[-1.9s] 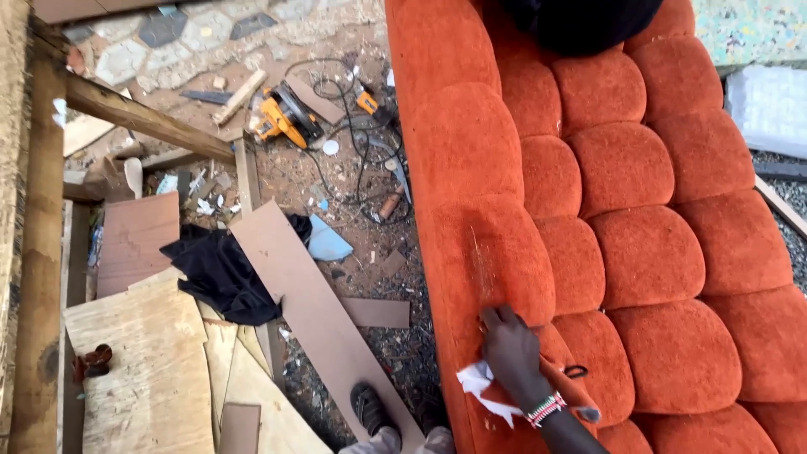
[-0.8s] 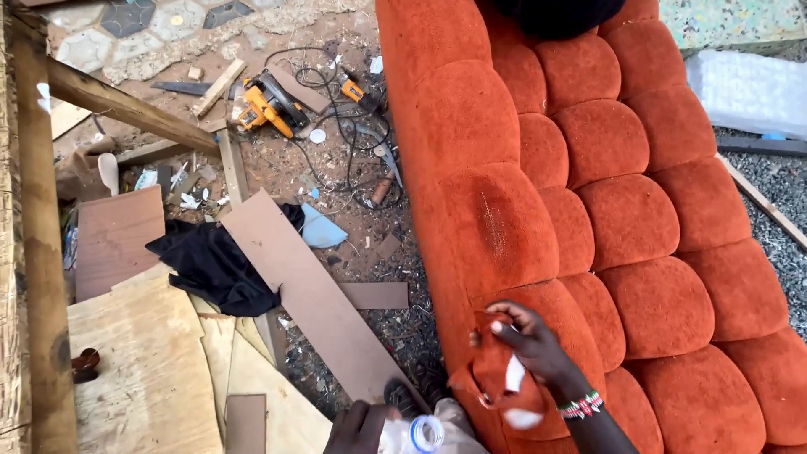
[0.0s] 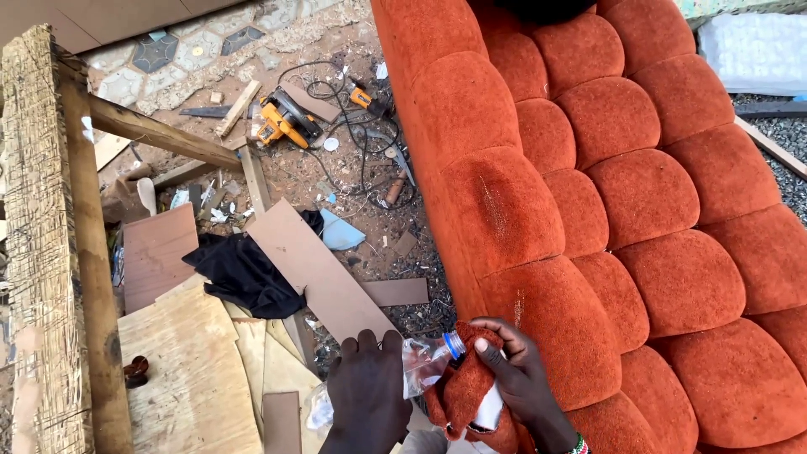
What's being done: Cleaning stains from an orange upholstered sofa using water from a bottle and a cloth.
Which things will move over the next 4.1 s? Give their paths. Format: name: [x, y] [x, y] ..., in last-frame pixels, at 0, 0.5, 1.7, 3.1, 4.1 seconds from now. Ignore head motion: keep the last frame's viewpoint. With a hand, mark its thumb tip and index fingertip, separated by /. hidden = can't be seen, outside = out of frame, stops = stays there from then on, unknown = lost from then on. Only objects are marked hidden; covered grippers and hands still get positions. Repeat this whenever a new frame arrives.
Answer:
clear plastic water bottle: [401, 372] [354, 371] [464, 446] outside outside
orange and white cloth: [474, 391] [460, 395] [562, 439] [550, 361] [554, 355]
left hand: [396, 407]/[391, 349] [378, 341]/[378, 332] outside/[455, 412] outside/[422, 425] outside/[421, 423]
right hand: [477, 342]/[468, 326] [461, 346]/[451, 327] [520, 355]/[516, 341] [519, 285]/[526, 287] [532, 295]/[530, 293]

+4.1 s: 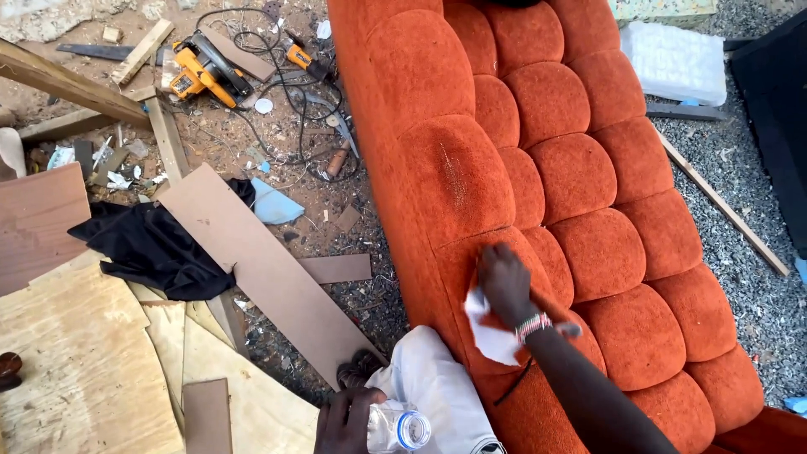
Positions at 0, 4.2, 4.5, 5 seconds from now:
clear plastic water bottle: [390, 428] [430, 398] [421, 389] [431, 388]
orange and white cloth: [504, 322] [496, 318] [494, 317] [485, 328]
left hand: [400, 430]/[384, 397] [417, 388]/[413, 386] [418, 384]/[402, 363] [434, 335]/[406, 344]
right hand: [485, 266]/[483, 264] [498, 280]/[487, 263] [503, 302]/[507, 279] [502, 308]/[508, 308]

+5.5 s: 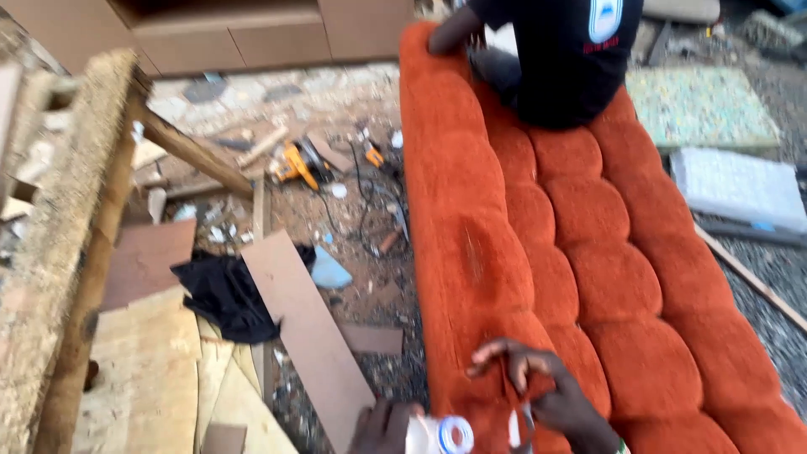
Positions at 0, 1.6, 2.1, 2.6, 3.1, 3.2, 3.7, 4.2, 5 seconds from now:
clear plastic water bottle: [426, 436] hidden [414, 423] [336, 433] [358, 406] [382, 410] [442, 437] outside outside
orange and white cloth: [498, 410] [430, 405] [472, 420] [446, 441] [465, 419] [476, 412] [541, 399] [554, 390] [552, 380]
left hand: [433, 415]/[421, 413] [427, 392]/[433, 382] outside/[384, 411] [362, 397]/[362, 391] [379, 389]/[379, 369] [384, 417]/[389, 374] outside/[433, 416] outside outside
right hand: [520, 390]/[529, 395] [491, 433]/[447, 397] [458, 389]/[447, 363] [441, 407]/[430, 374] [464, 393]/[462, 365] [477, 389]/[481, 360] [562, 361]/[562, 344] [491, 371]/[490, 351] [501, 388]/[498, 378]

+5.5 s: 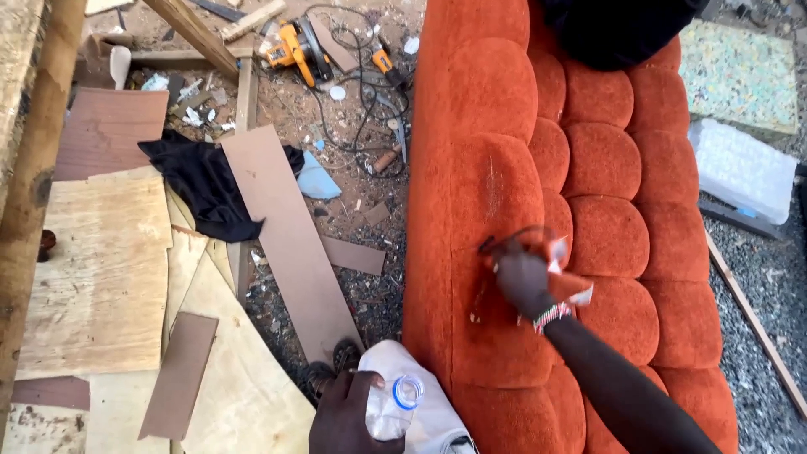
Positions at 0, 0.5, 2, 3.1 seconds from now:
orange and white cloth: [545, 275] [536, 301] [537, 317] [544, 324]
right hand: [504, 269]/[497, 255] [480, 321]/[477, 319] [485, 322]/[475, 310] [485, 328]/[482, 328]

